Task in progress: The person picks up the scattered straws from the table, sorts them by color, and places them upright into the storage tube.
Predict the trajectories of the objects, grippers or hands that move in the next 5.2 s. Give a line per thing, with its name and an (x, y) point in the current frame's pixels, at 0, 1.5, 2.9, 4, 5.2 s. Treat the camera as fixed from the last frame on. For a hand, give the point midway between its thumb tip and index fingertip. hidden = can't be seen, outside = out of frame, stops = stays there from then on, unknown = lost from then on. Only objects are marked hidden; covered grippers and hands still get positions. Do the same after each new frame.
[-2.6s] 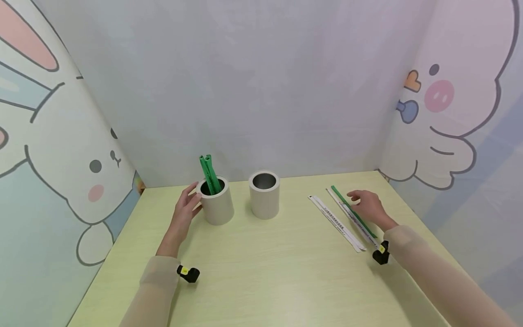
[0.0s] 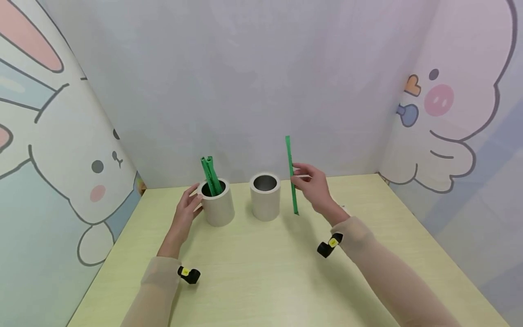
green straw: (292, 175) (224, 156) (216, 178) stops
left hand: (195, 189) (195, 189) (194, 188) (225, 178) (248, 182)
right hand: (293, 171) (223, 154) (269, 174) (330, 199) (331, 219)

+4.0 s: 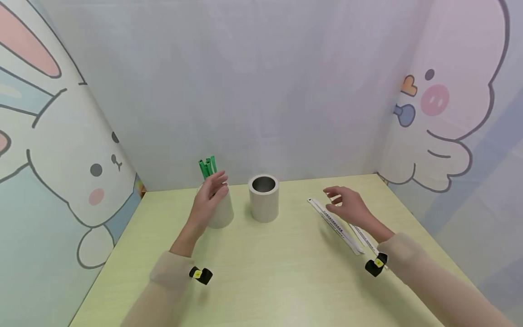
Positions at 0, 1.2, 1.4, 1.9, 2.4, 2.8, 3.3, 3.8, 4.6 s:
white paper-wrapped straw: (333, 226) (333, 226) (333, 226) (332, 226) (332, 226) (327, 218) (297, 180) (282, 142) (270, 161)
left hand: (224, 179) (247, 184) stops
right hand: (328, 200) (330, 219) (330, 221) (330, 221) (328, 222) (324, 214) (298, 180) (282, 145) (271, 158)

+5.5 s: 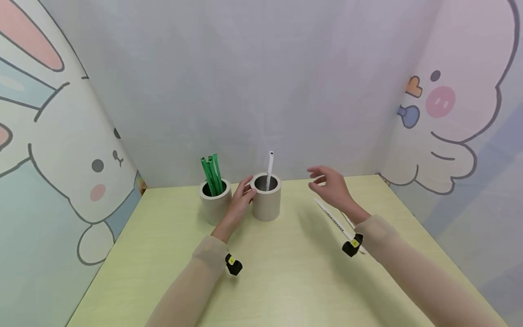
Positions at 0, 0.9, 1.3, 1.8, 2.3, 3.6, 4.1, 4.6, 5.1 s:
white paper-wrapped straw: (339, 225) (339, 225) (339, 226) (336, 224) (317, 196) (276, 149) (268, 177) stops
right hand: (310, 177) (334, 214) (337, 222) (335, 217) (319, 193) (276, 148) (284, 159) (317, 178) (338, 200)

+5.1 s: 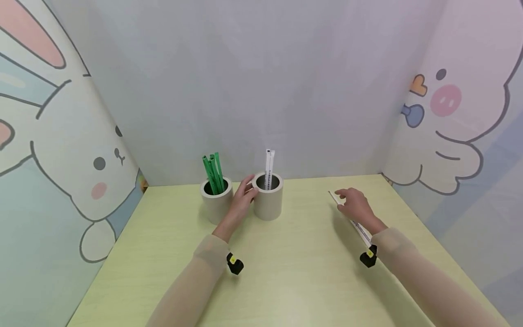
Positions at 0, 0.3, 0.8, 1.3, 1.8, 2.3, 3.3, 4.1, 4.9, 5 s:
white paper-wrapped straw: (351, 218) (351, 218) (350, 218) (349, 219) (343, 220) (323, 194) (278, 142) (273, 176) stops
right hand: (341, 200) (344, 207) (347, 210) (347, 212) (339, 212) (323, 186) (280, 138) (292, 157) (351, 203) (355, 211)

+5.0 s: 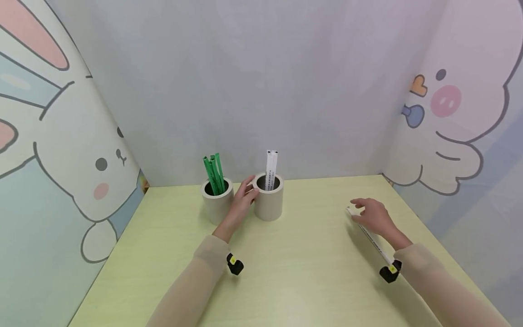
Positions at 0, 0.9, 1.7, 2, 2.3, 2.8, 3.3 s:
white paper-wrapped straw: (372, 238) (371, 239) (351, 218) (325, 190) (309, 180) (283, 144) (274, 154)
right hand: (355, 211) (362, 226) (346, 206) (326, 182) (308, 163) (285, 133) (279, 138)

